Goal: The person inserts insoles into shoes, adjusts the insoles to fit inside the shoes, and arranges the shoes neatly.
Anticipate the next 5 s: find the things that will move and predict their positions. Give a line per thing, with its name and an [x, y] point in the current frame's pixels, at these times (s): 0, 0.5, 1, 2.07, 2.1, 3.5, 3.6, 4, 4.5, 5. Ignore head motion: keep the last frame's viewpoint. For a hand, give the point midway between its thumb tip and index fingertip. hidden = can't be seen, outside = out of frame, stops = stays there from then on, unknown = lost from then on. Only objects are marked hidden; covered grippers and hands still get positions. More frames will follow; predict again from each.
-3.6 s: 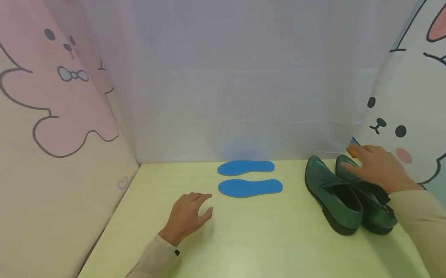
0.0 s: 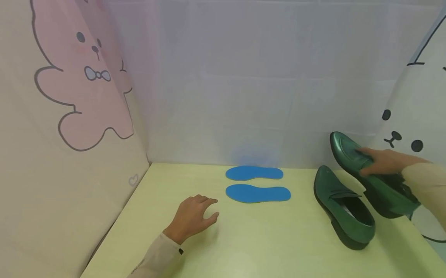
green loafer: [374, 177] [343, 168] [312, 172] [264, 206] [264, 206] [255, 220] [256, 220] [259, 219] stops
left hand: [217, 208] [214, 205] [211, 204] [207, 203] [207, 202] [213, 204] [215, 205] [227, 208] [247, 211] [256, 217]
right hand: [360, 162] [329, 159] [299, 167] [256, 202] [256, 202] [249, 220] [251, 218] [269, 214] [278, 217] [275, 210]

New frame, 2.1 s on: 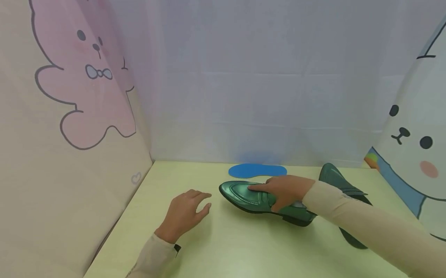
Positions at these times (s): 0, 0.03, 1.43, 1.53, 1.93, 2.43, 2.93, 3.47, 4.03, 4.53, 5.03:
green loafer: [268, 203] [267, 203] [259, 217] [259, 218] [262, 216] stops
left hand: [210, 200] [210, 200] [216, 202] [217, 203] [230, 205] [250, 209] [260, 214] [260, 218] [255, 218] [260, 221] [253, 218]
right hand: [260, 199] [259, 200] [252, 217] [254, 216] [273, 212] [282, 215] [278, 208] [268, 202] [266, 201] [266, 201] [258, 198]

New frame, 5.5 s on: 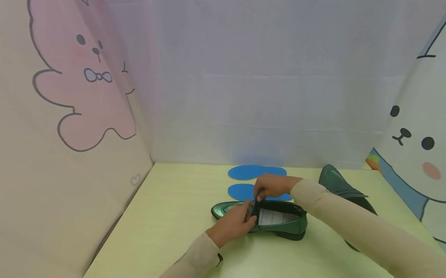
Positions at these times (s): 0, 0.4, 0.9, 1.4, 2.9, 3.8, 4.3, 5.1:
right hand: [256, 201] [256, 200] [254, 202] [257, 205] [285, 215] [278, 189] [265, 161] [256, 166]

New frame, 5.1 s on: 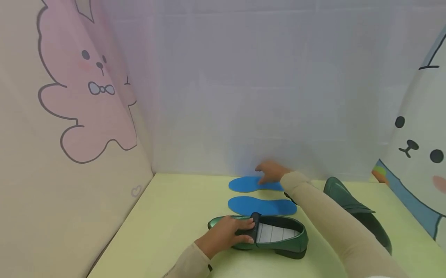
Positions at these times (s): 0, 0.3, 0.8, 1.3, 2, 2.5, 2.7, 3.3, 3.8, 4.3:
blue insole: [256, 184] [256, 184] [257, 183] [257, 184] [258, 186] [260, 185] [260, 186] [265, 185] [278, 188] [289, 198]
right hand: [257, 177] [257, 182] [259, 186] [259, 188] [261, 189] [261, 187] [263, 189] [270, 185] [283, 189] [295, 198]

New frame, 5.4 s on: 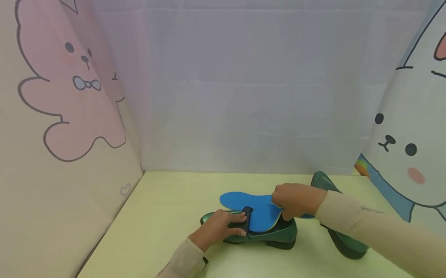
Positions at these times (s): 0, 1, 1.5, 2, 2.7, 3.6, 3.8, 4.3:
blue insole: [275, 212] [259, 221] [255, 223] [253, 224] [253, 228] hidden hidden hidden
right hand: [285, 213] [265, 223] [259, 224] [255, 227] [253, 227] stops

